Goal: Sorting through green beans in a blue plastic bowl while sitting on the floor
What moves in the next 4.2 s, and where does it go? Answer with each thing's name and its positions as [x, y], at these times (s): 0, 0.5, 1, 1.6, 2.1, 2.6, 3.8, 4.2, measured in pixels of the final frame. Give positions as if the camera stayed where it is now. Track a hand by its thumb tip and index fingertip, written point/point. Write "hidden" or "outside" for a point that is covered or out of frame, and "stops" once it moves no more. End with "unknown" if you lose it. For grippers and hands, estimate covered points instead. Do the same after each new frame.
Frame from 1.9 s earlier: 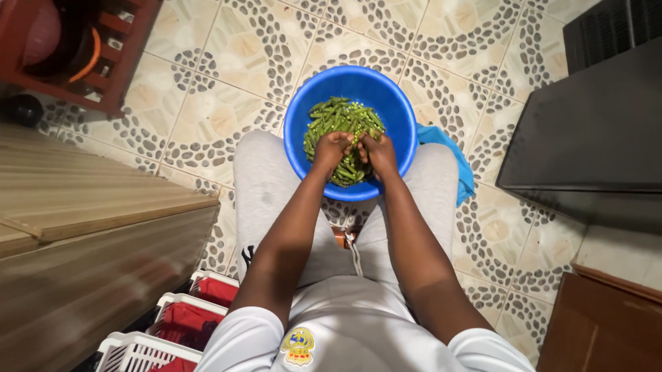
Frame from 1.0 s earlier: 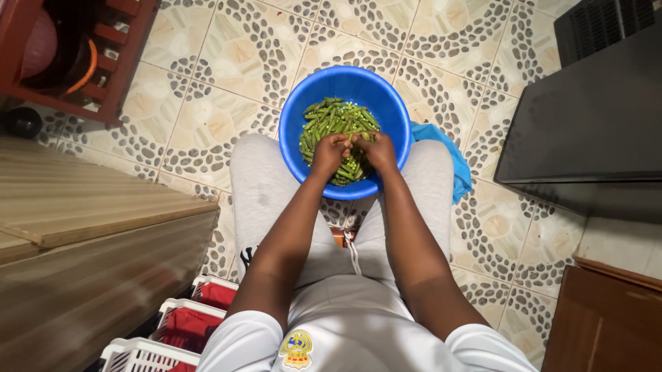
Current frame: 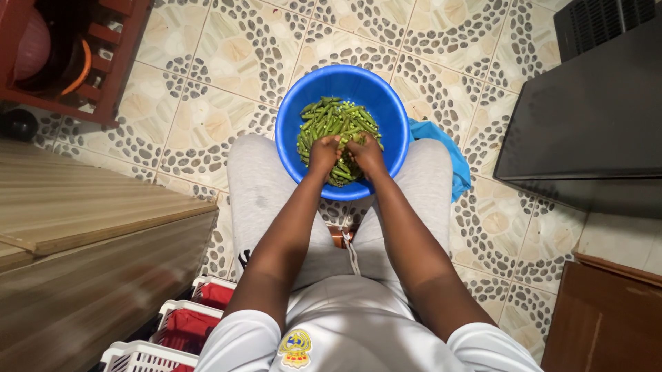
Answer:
handful of empty green pea pods: [358, 139] [370, 131] [362, 135] [367, 136] [381, 131] [370, 135] [366, 135] [365, 134]
left hand: [337, 137]/[339, 138] [342, 140]/[347, 132] [341, 137]/[343, 126] [342, 137]/[342, 132] [353, 148]/[344, 148] [352, 140]/[349, 136] [342, 134]/[346, 132] [347, 133]/[345, 133]
right hand: [349, 143]/[351, 141] [360, 134]/[362, 132] [344, 136]/[349, 133] [358, 138]/[357, 133] [370, 130]/[371, 129] [354, 134]/[355, 134] stops

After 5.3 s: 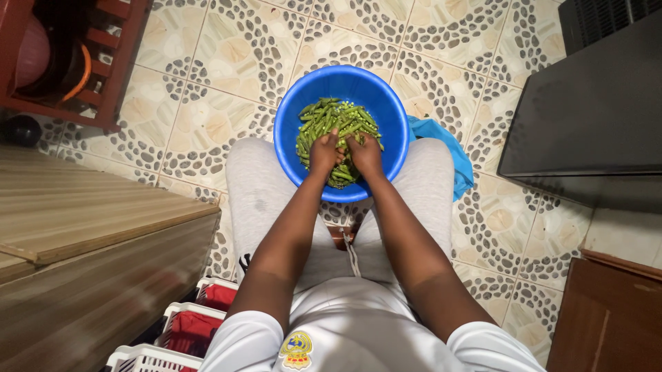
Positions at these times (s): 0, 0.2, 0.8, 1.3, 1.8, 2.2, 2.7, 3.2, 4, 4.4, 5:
handful of empty green pea pods: [359, 139] [362, 136] [377, 130] [358, 140] [345, 134] [360, 136] [361, 151] [365, 141] [384, 133] [368, 142] [363, 142]
left hand: [336, 131]/[341, 139] [353, 136]/[350, 140] [317, 134]/[321, 127] [334, 141]/[332, 135] [324, 138]/[328, 137] [337, 142]/[339, 142] [338, 151]/[343, 153] [336, 142]/[341, 143] [347, 170]/[345, 168] [347, 147]/[342, 142] [350, 150]/[347, 145]
right hand: [350, 138]/[348, 139] [354, 135]/[355, 136] [365, 125]/[369, 126] [348, 144]/[348, 131] [340, 136]/[341, 131] [338, 131]/[346, 129] [347, 148]/[354, 148] [348, 138]/[354, 137] [367, 129]/[372, 127] [351, 143]/[351, 135] [354, 142]/[354, 143]

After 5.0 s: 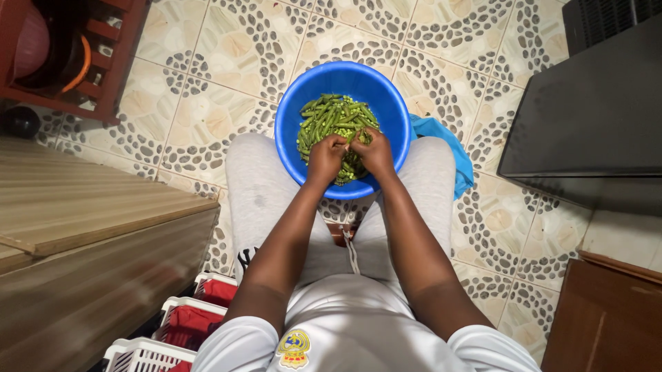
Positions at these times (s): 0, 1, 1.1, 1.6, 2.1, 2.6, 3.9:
left hand: [351, 145]/[348, 141] [348, 151]/[348, 150] [348, 149]/[347, 149] [342, 143]/[340, 132] [343, 136]/[342, 139] [335, 136]/[341, 133] [340, 133]/[342, 127]
right hand: [354, 138]/[355, 139] [350, 139]/[353, 144] [351, 140]/[355, 147] [355, 135]/[359, 128] [348, 135]/[352, 138] [356, 128]/[357, 130] [353, 127]/[357, 126]

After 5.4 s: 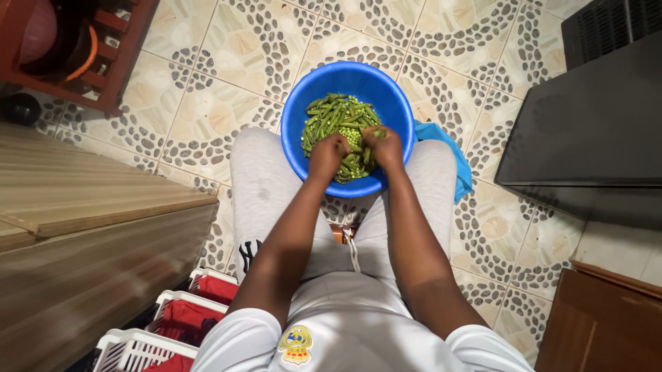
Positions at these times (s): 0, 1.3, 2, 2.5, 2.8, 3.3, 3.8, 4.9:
handful of empty green pea pods: [376, 134] [361, 139] [366, 133] [365, 132] [365, 129] [459, 136] [457, 185] hidden
left hand: [350, 149]/[349, 148] [348, 132]/[345, 127] [347, 130]/[350, 129] [349, 133]/[351, 131] [346, 128]/[347, 127] [345, 138]/[351, 133] [337, 137]/[318, 118] [355, 136]/[358, 131]
right hand: [363, 136]/[365, 130] [348, 144]/[349, 143] [352, 132]/[358, 126] [354, 131]/[361, 123] [350, 123]/[357, 119] [478, 116]/[479, 113] [474, 170]/[459, 175] [349, 133]/[356, 125]

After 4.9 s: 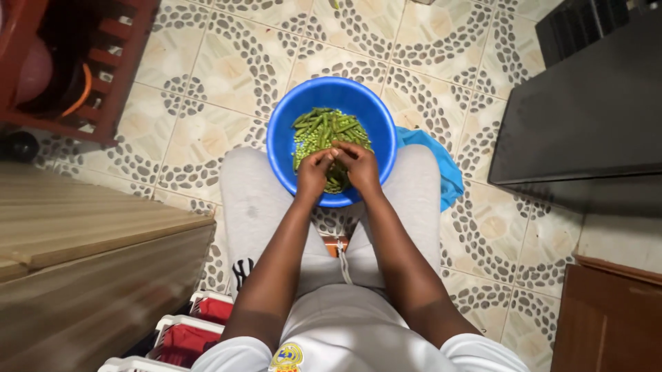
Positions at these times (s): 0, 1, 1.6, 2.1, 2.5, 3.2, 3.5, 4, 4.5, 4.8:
light blue bag: [439, 162] [439, 162] [439, 162] [418, 154] [420, 177] [428, 167] stops
green pea pod: [333, 151] [324, 166] [352, 151] hidden hidden hidden hidden hidden hidden hidden
left hand: [334, 151]/[337, 147] [326, 164]/[326, 163] [317, 157]/[323, 153] [320, 181]/[307, 162] [328, 188]/[317, 174] [331, 150]/[325, 147] [335, 148]/[331, 141] [335, 151]/[329, 147] [318, 143]/[317, 142] [306, 135]/[313, 133]
right hand: [328, 149]/[335, 140] [326, 154]/[327, 154] [351, 144]/[351, 138] [436, 164]/[446, 155] [401, 165]/[408, 152] [338, 163]/[334, 155] [329, 161]/[334, 154] [329, 162]/[334, 157] [326, 161]/[329, 148] [330, 180]/[335, 174]

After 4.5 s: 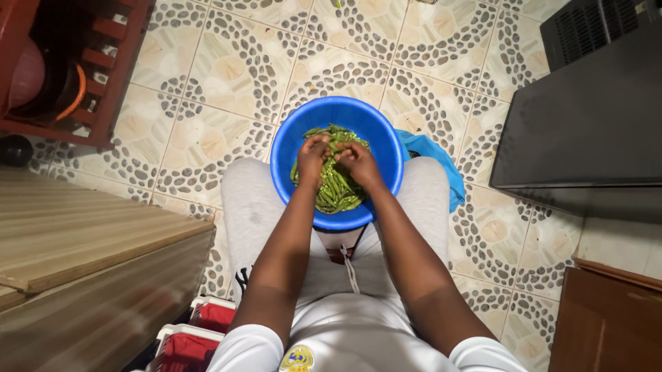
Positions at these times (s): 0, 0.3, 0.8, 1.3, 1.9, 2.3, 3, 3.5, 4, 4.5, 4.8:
green pea pod: hidden hidden [344, 149] [349, 151] [337, 151] [333, 154] [318, 144] hidden hidden hidden hidden
left hand: [327, 138]/[325, 137] [314, 130]/[321, 128] [346, 151]/[344, 148] [350, 152]/[348, 166] [329, 147]/[334, 147] [323, 147]/[323, 147] [316, 139]/[315, 139] [306, 135]/[316, 138] [350, 149]/[347, 146] [341, 146]/[338, 147] [348, 149]/[344, 148]
right hand: [334, 157]/[338, 144] [338, 176]/[343, 170] [349, 141]/[351, 137] [351, 141]/[353, 137] [344, 144]/[344, 142] [342, 145]/[339, 143] [336, 151]/[343, 142] [338, 183]/[338, 180] [346, 156]/[345, 150] [339, 154]/[338, 152] [349, 148]/[345, 148]

